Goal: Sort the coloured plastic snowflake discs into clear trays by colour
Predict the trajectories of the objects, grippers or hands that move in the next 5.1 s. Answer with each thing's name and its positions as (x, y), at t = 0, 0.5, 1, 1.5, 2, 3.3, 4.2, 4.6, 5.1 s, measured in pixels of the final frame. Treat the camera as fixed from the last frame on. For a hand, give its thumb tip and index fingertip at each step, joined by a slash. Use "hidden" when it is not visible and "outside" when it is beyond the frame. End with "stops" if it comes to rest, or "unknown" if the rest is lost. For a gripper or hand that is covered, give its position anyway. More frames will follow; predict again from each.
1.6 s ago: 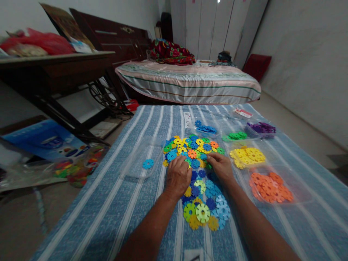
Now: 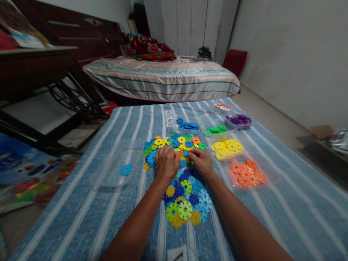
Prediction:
left hand: (178, 154)/(176, 157) (214, 151)/(215, 155) (194, 149)/(197, 151) (182, 153)/(185, 146) (175, 173)/(180, 171) (193, 140)/(193, 144) (191, 140)/(189, 143) (221, 149)/(219, 153) (179, 155)/(172, 149)

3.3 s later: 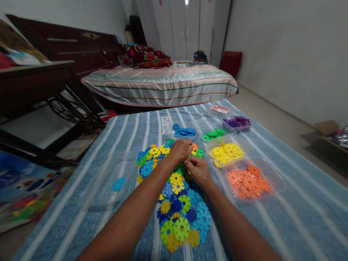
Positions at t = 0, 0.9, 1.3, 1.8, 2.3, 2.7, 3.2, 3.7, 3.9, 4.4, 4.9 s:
orange snowflake disc: hidden hidden hidden (153, 150) (153, 150) (156, 149) (160, 149) (164, 151) (164, 153) (199, 159) hidden
left hand: (191, 147)/(191, 152) (189, 148)/(187, 151) (220, 157)/(218, 161) (177, 164)/(170, 158) (179, 175)/(178, 171) (154, 151)/(154, 151) (158, 151)/(159, 151) (163, 150)/(166, 151) (163, 152)/(165, 153) (199, 157)/(196, 162) (198, 161)/(200, 161)

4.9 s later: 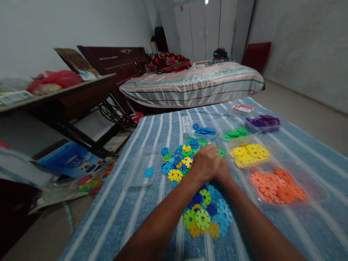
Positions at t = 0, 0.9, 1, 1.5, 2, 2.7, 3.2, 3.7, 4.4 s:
clear tray of orange discs: (281, 185) (281, 185) (281, 185) (281, 185) (281, 185) (281, 185) (281, 185) (276, 185) (317, 172)
left hand: (217, 157)/(220, 158) (195, 177)/(189, 171) (194, 181)/(186, 173) (211, 224)/(204, 196) (188, 194)/(187, 184) (186, 191)/(186, 180) (187, 191)/(187, 180) (186, 191)/(186, 181) (186, 191)/(184, 180)
right hand: (204, 160)/(205, 166) (205, 160)/(204, 165) (205, 160)/(204, 165) (206, 161)/(206, 165) (206, 159)/(207, 163) (205, 171)/(204, 176) (294, 209)/(284, 200) (294, 205)/(289, 205) (337, 185)/(327, 182)

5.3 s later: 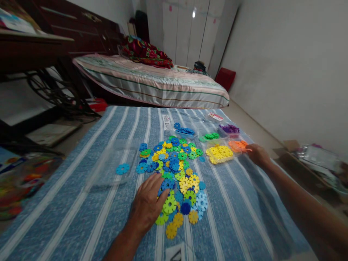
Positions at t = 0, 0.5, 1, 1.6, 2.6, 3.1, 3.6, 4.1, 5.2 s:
clear tray for light blue discs: (114, 165) (114, 165) (114, 165) (152, 159) (237, 176) stops
right hand: (249, 150)/(244, 149) (240, 152)/(234, 149) (140, 174)/(133, 171) (169, 174)/(165, 178) (241, 193)/(234, 188) (212, 193)/(209, 192) (229, 193)/(229, 190) (216, 204)/(211, 196) (195, 166)/(193, 166)

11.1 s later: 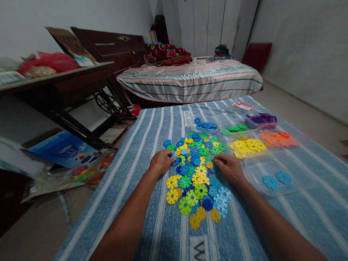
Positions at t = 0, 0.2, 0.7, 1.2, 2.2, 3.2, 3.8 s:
light blue snowflake disc: (175, 157) (176, 159) (176, 161) (211, 158) (275, 173) stops
light blue snowflake disc: (185, 152) (185, 152) (185, 152) (185, 152) (185, 152) (282, 175) (282, 175)
left hand: (174, 159)/(173, 158) (176, 163)/(174, 162) (177, 165)/(174, 163) (212, 157)/(209, 158) (186, 154)/(183, 152) (232, 157)/(232, 159) (175, 153)/(169, 156)

